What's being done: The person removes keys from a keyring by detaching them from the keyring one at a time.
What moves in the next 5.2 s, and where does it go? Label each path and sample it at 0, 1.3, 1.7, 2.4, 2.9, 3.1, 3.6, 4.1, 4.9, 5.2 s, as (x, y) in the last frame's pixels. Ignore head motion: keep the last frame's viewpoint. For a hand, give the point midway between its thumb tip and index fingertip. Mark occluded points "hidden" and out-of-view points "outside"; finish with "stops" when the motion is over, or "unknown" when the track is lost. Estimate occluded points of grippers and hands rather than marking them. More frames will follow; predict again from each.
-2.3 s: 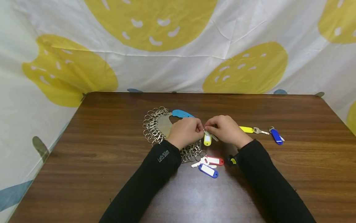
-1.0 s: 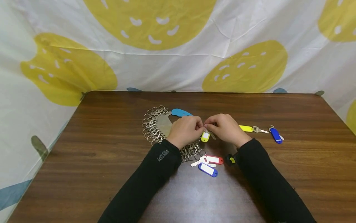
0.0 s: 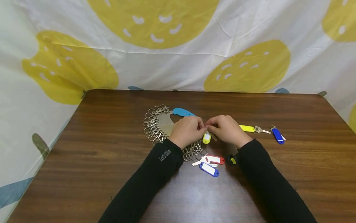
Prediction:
key with yellow tag: (207, 137) (209, 139) (209, 138) (221, 137) (256, 137) stops
key with red tag: (213, 160) (213, 160) (213, 160) (213, 160) (213, 160) (213, 160) (213, 160) (216, 163) (219, 158) (219, 148)
left hand: (200, 129) (199, 130) (200, 129) (202, 128) (204, 129) (204, 131) (204, 140) (199, 144) (200, 145) (200, 141)
right hand: (201, 126) (201, 126) (200, 128) (211, 127) (244, 123) (241, 118) (218, 128) (204, 151) (209, 146) (205, 140)

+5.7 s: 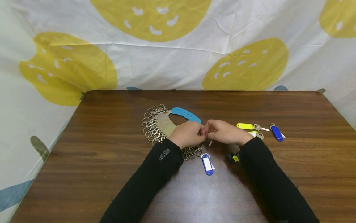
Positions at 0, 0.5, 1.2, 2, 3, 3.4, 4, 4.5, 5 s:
key with red tag: (212, 142) (220, 141) (215, 132) (215, 130) (212, 127) stops
left hand: (199, 136) (201, 134) (199, 130) (203, 131) (201, 127) (199, 127) (195, 128) (198, 125) (199, 125)
right hand: (201, 133) (204, 130) (206, 131) (205, 127) (201, 125) stops

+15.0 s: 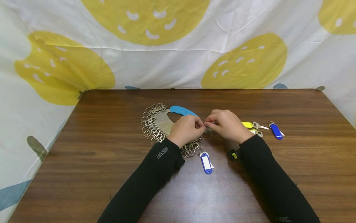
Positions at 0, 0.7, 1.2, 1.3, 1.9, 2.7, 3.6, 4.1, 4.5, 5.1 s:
key with red tag: (211, 126) (211, 125) (211, 125) (211, 125) (211, 126) (213, 127) (262, 118) (264, 129) stops
key with blue tag and white label: (206, 162) (206, 162) (206, 162) (206, 162) (206, 162) (206, 162) (206, 162) (206, 162) (206, 162) (220, 158)
left hand: (200, 127) (200, 127) (200, 127) (200, 127) (199, 128) (202, 131) (204, 136) (203, 136) (198, 138) (200, 140)
right hand: (200, 124) (200, 124) (200, 124) (200, 124) (200, 124) (204, 123) (250, 113) (249, 118) (203, 141) (204, 147)

